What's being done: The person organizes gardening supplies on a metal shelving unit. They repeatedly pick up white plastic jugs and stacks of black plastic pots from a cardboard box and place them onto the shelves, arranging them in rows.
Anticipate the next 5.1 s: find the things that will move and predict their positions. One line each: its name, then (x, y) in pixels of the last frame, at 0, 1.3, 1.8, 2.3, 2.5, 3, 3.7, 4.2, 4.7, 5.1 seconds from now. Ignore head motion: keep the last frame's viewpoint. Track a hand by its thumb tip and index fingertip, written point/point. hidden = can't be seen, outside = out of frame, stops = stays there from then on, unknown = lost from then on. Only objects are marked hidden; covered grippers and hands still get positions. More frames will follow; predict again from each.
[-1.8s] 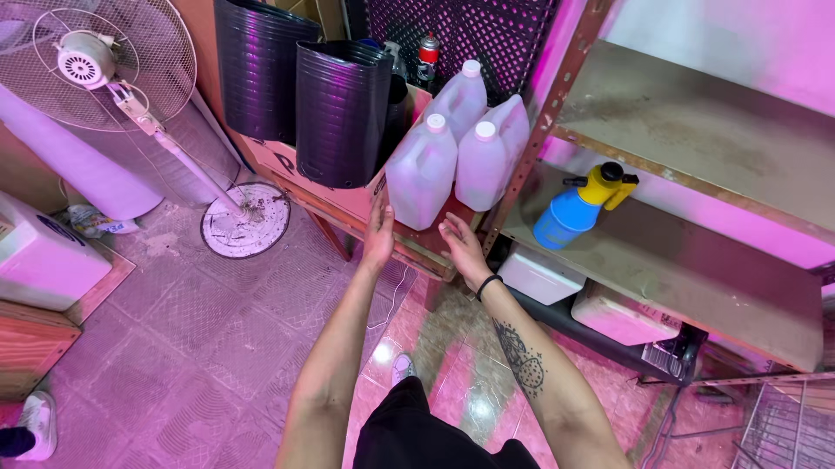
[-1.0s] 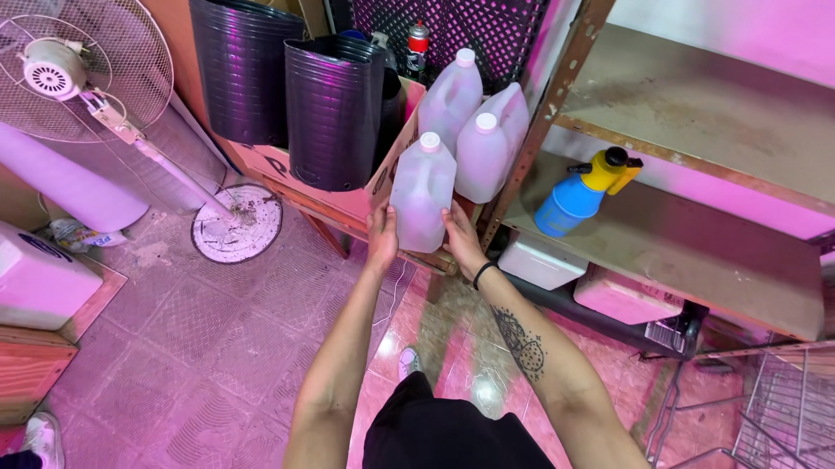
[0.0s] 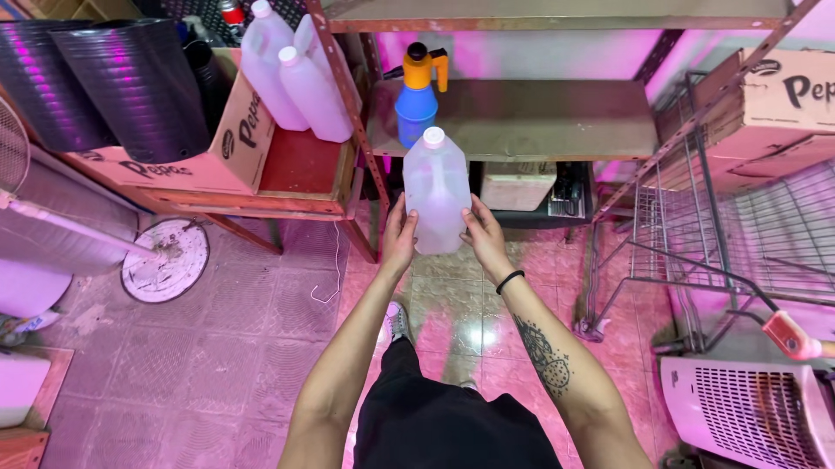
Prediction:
white plastic jug: (436, 191) (488, 104) (485, 94) (490, 101) stops
white plastic jug with label: (317, 86) (317, 86) (317, 86) (317, 86) (317, 86) (317, 86) (329, 81) (325, 91) (329, 147) (408, 185)
left hand: (413, 212)/(405, 195) (471, 102)/(464, 92) (461, 108)/(452, 104) (399, 192)/(398, 183) (366, 206)/(365, 199) (316, 173)/(316, 166) (303, 104)/(304, 98) (298, 100)/(300, 96) (306, 161)/(306, 162) (382, 196)/(377, 191)
right hand: (465, 210)/(471, 196) (512, 108)/(518, 105) (505, 119)/(513, 117) (450, 187)/(451, 173) (418, 201)/(418, 186) (371, 177)/(374, 164) (334, 111)/(353, 103) (332, 102)/(353, 98) (348, 146)/(361, 138) (431, 193)/(441, 183)

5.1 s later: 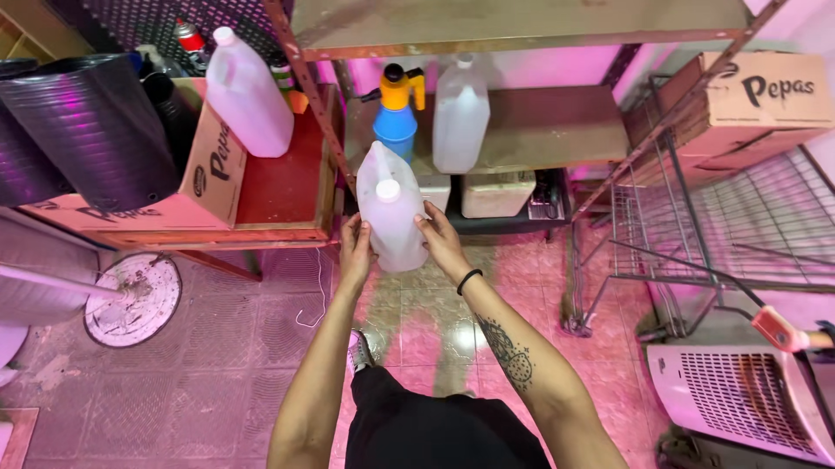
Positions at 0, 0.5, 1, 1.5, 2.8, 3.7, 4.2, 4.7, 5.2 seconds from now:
white plastic jug with label: (391, 210) (515, 207) (567, 160) (563, 121) (561, 114) stops
white plastic jug: (248, 96) (248, 96) (248, 96) (248, 96) (248, 96) (248, 96) (256, 90) (259, 88) (263, 123)
left hand: (366, 223)/(360, 217) (492, 215)/(482, 201) (545, 169)/(533, 162) (546, 129)/(532, 123) (463, 209)/(461, 199) (261, 166)/(257, 162) (244, 129)/(239, 129) (244, 114)/(243, 113) (251, 149)/(246, 149)
right hand: (417, 217)/(424, 204) (543, 221)/(548, 211) (594, 175)/(599, 168) (588, 131)/(591, 128) (519, 206)/(517, 194) (333, 164)/(333, 154) (275, 117)/(285, 112) (282, 97)/(295, 98) (290, 127)/(298, 123)

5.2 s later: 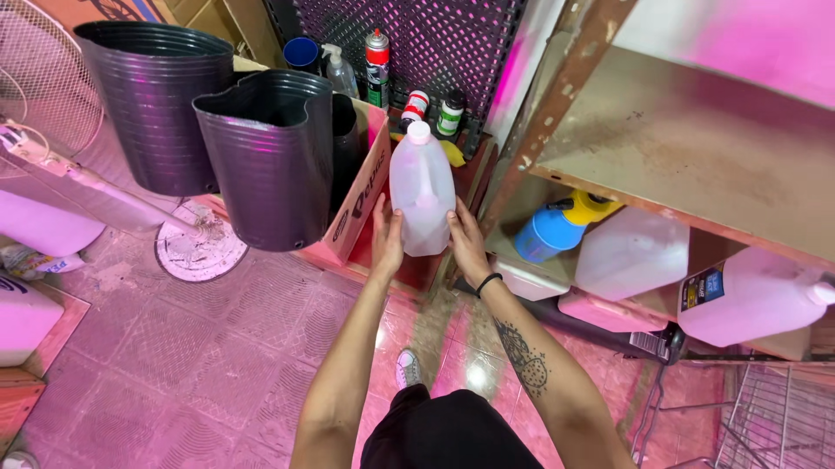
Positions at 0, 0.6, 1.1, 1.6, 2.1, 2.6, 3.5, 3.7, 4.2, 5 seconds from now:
white plastic jug: (421, 190) (511, 325) (690, 420) outside outside outside outside stops
tall bent stack of black pots: (267, 162) (267, 162) (267, 162) (267, 162) (267, 162) (267, 162) (267, 162) (267, 162) (267, 162) (309, 161)
left hand: (398, 213)/(388, 202) (485, 355)/(474, 327) (664, 440)/(650, 404) (818, 441)/(790, 403) (831, 362)/(806, 336) (834, 326)/(807, 303) (710, 383)/(703, 361) (626, 377)/(624, 356) (432, 344)/(429, 321) (251, 186)/(241, 170)
right hand: (452, 212)/(456, 201) (546, 364)/(548, 340) outside/(727, 454) outside outside outside (780, 395)/(778, 378) (702, 384)/(701, 364) (531, 340)/(526, 317) (349, 190)/(364, 176)

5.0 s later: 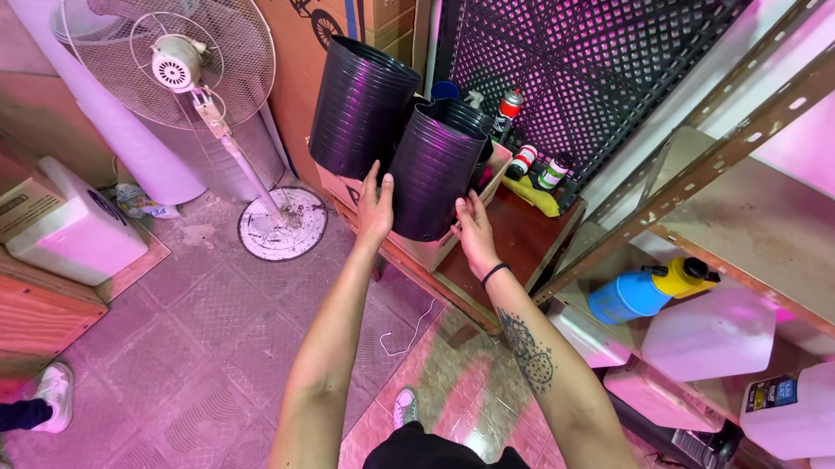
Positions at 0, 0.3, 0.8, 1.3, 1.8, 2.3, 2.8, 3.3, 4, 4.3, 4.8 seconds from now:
tall bent stack of black pots: (431, 172) (431, 174) (592, 168) outside (824, 182) (809, 182) stops
round stack of black pots: (359, 107) (359, 107) (359, 107) (359, 107) (359, 107) (359, 107) (359, 107) (359, 107) (364, 105) (357, 104) (579, 167)
left hand: (388, 178)/(379, 164) (390, 180)/(386, 169) (528, 263)/(506, 187) (786, 305)/(776, 240) (738, 216)/(721, 176) (723, 252)/(703, 206) (454, 231)/(437, 207) (313, 144)/(303, 129) (314, 112)/(318, 110) (308, 127)/(303, 109) (523, 244)/(499, 179)
right hand: (460, 203)/(470, 196) (455, 200)/(466, 193) (611, 266)/(633, 224) outside outside outside (571, 235)/(570, 213) (396, 188)/(399, 172) (369, 161)/(390, 153) (376, 167)/(397, 151) (598, 272)/(623, 229)

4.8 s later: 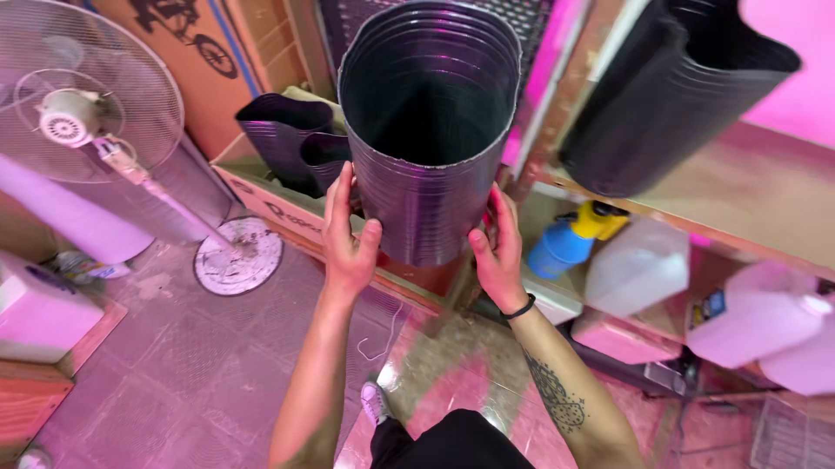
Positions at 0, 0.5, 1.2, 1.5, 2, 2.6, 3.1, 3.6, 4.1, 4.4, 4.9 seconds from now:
round stack of black pots: (428, 137) outside (789, 151) (777, 142) (750, 148) stops
squashed stack of black pots: (326, 159) (326, 159) (326, 159) (326, 159) (326, 159) (326, 159) (350, 164) (357, 163) (344, 118) (340, 87) (551, 148)
left hand: (380, 219)/(348, 163) (749, 310)/(731, 194) (750, 211)/(729, 149) (740, 196)/(716, 141) (585, 271)/(571, 235) (353, 233)/(330, 219) (338, 188)/(308, 157) (338, 191)/(322, 163) (327, 153)/(304, 118) (318, 123)/(290, 89) (481, 212)/(467, 138)
right hand: (472, 230)/(492, 185) (802, 325)/outside (805, 233)/outside (794, 223)/outside (662, 290)/(666, 266) (453, 232)/(457, 212) (374, 180)/(399, 158) (378, 191)/(405, 161) (369, 149)/(403, 116) (369, 150)/(411, 100) (548, 243)/(648, 179)

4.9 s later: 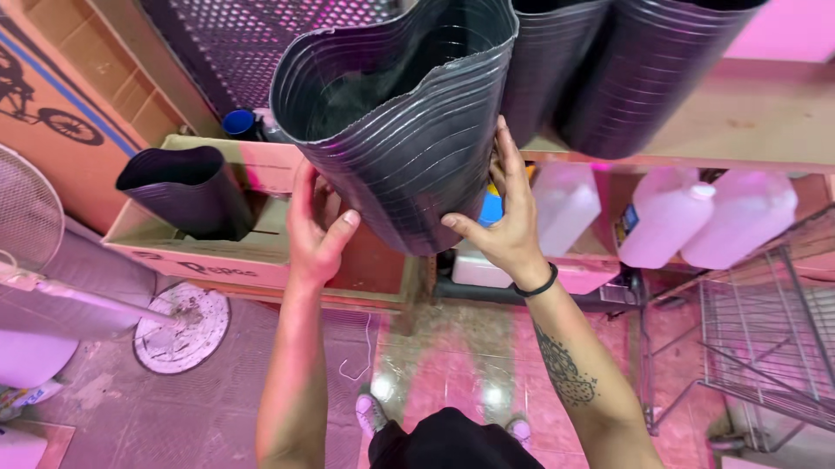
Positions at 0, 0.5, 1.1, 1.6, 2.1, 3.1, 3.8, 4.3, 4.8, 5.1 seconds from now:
squashed stack of black pots: (398, 128) (830, 121) outside (812, 69) (821, 63) hidden hidden hidden hidden hidden
short bent stack of black pots: (189, 193) (189, 193) (189, 193) (189, 193) (189, 193) (189, 193) (203, 194) (206, 195) (169, 140) (196, 122)
left hand: (359, 211)/(320, 140) (730, 208)/(696, 117) (797, 160)/(778, 90) (746, 116)/(727, 60) (744, 144)/(727, 88) (321, 260)/(289, 243) (188, 229)/(146, 218) (189, 227)/(148, 213) (131, 176)/(92, 165) (149, 178)/(90, 148)
right hand: (438, 219)/(503, 130) (795, 212)/outside outside (808, 118)/outside (817, 142)/outside (386, 240)/(375, 212) (231, 209)/(241, 180) (222, 213)/(237, 180) (195, 163)/(215, 127) (238, 175)/(259, 123)

